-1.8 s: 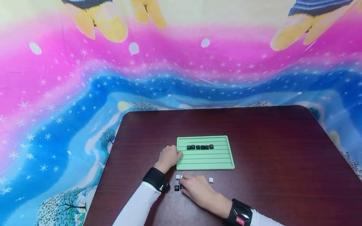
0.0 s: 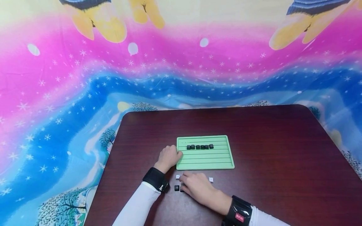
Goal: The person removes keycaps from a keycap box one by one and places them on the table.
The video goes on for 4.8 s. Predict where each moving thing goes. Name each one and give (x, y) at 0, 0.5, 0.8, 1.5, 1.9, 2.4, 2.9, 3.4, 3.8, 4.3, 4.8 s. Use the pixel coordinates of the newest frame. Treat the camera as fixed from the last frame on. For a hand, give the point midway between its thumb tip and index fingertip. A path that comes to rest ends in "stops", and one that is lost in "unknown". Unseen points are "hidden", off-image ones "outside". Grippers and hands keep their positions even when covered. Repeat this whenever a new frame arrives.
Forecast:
right hand: (183, 185) (185, 177) (188, 172) (197, 158) (203, 152) (208, 148) (211, 146) (212, 147) (212, 147) (211, 146) (209, 146)

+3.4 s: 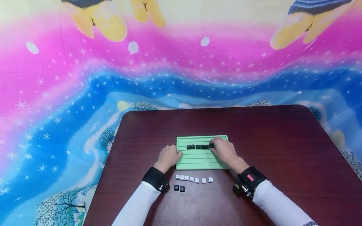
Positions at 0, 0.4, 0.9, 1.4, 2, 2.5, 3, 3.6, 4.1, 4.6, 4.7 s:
black keycap: (212, 146) (212, 146) (211, 145) (208, 144) (206, 146) (201, 151) (197, 157) (194, 167) (190, 178) (188, 189) (188, 189)
right hand: (212, 147) (212, 147) (211, 146) (209, 146) (205, 148) (201, 153) (198, 159) (194, 168) (190, 180) (190, 190) (190, 191)

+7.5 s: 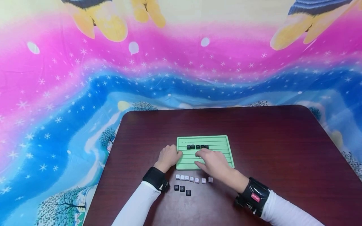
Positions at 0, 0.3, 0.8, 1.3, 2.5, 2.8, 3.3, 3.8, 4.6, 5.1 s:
black keycap: (206, 147) (206, 147) (206, 147) (207, 147) (207, 146) (207, 145) (203, 145) (201, 149) (200, 155) (199, 159)
right hand: (197, 160) (201, 155) (205, 150) (207, 149) (208, 147) (207, 146) (203, 147) (202, 151) (200, 157) (200, 162)

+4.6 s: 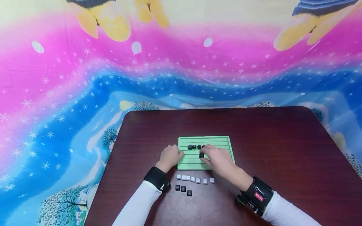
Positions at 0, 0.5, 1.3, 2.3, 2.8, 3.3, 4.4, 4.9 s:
black keycap: (201, 155) (201, 160) (199, 168) (196, 183) (195, 188) (195, 191) stops
right hand: (202, 157) (202, 162) (200, 170) (197, 185) (197, 190) (197, 193) (195, 190) (195, 178)

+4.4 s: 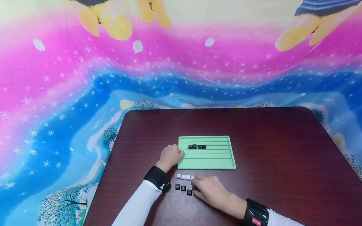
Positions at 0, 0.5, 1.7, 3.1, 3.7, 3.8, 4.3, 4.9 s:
right hand: (195, 189) (195, 178) (202, 156) (207, 147) stops

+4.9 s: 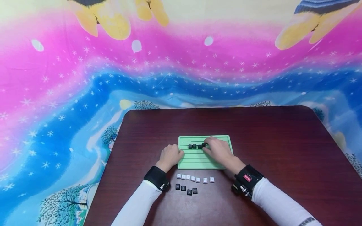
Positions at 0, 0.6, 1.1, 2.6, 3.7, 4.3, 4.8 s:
black keycap: (204, 145) (203, 147) (201, 149) (197, 164) (199, 185) (200, 190) (200, 192)
right hand: (205, 146) (205, 148) (203, 150) (199, 166) (201, 187) (204, 193) (204, 194)

